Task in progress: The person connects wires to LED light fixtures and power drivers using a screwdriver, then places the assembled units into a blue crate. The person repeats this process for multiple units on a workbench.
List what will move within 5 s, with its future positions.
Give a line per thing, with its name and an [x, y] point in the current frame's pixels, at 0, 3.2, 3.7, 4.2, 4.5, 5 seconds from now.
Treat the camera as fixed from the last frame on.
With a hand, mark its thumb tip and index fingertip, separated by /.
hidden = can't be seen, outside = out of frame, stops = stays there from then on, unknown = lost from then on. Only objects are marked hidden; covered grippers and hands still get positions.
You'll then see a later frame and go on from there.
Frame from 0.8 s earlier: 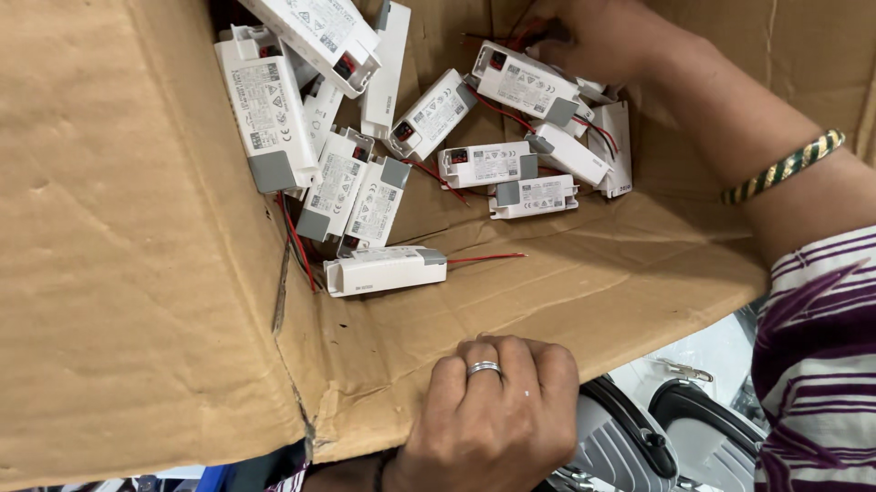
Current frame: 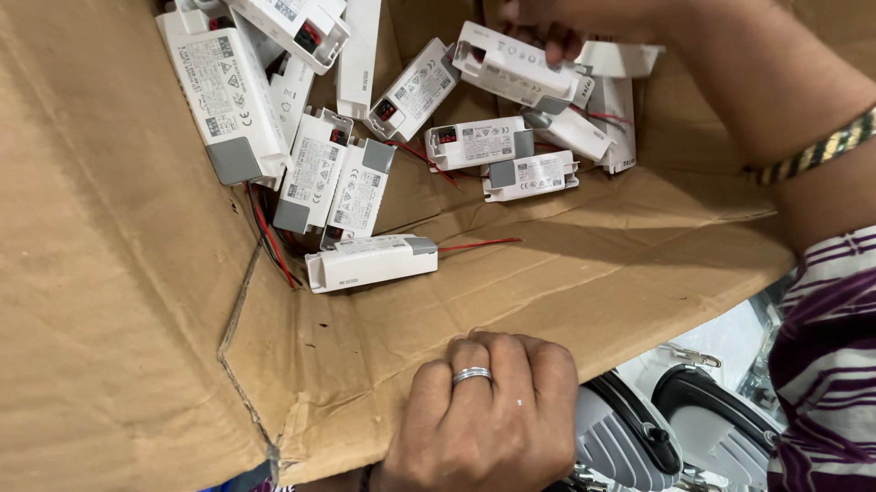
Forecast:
bunch of white LED drivers: [517, 68] hidden [741, 370] [720, 361] stops
white twin LED light fixture: hidden [498, 329] [530, 325] [601, 376] [625, 412] [625, 412]
large cardboard box: [356, 232] [458, 106] stops

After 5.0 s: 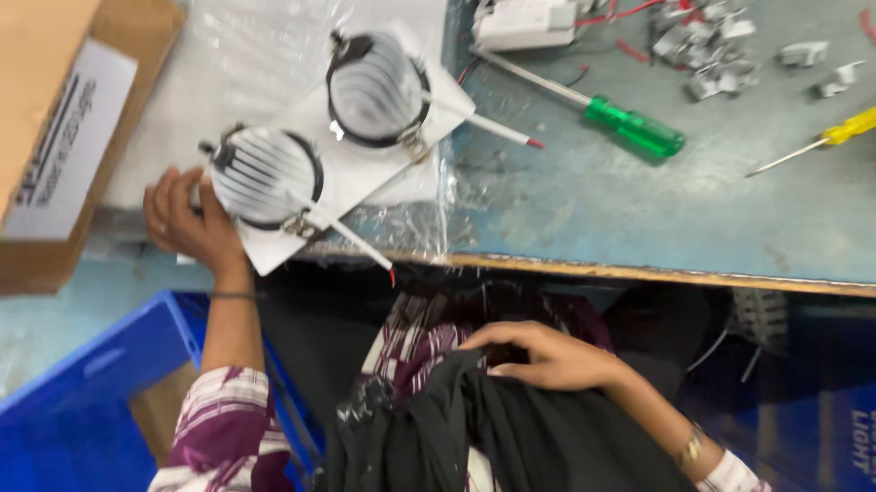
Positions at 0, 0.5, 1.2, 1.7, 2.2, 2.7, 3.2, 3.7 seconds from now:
white LED driver with red wire: hidden hidden hidden hidden [503, 40] [494, 61] [543, 216] [504, 207]
green-handled screwdriver: [586, 105] [586, 105] [586, 105] [586, 105] [586, 105] [508, 96] [572, 107] [572, 107]
left hand: [207, 159]/[197, 156] [203, 159]/[193, 155] [190, 151]/[186, 152] [186, 164]/[163, 128] [485, 174]/[493, 171] [483, 180]/[488, 166] [459, 213]/[459, 200] [445, 231]/[444, 219]
right hand: [498, 375]/[469, 349] [480, 387]/[452, 363] [467, 404]/[439, 389] [500, 394]/[478, 377] [529, 56]/[518, 19] [515, 93]/[483, 29] [568, 236]/[539, 185] [723, 151]/[710, 108]

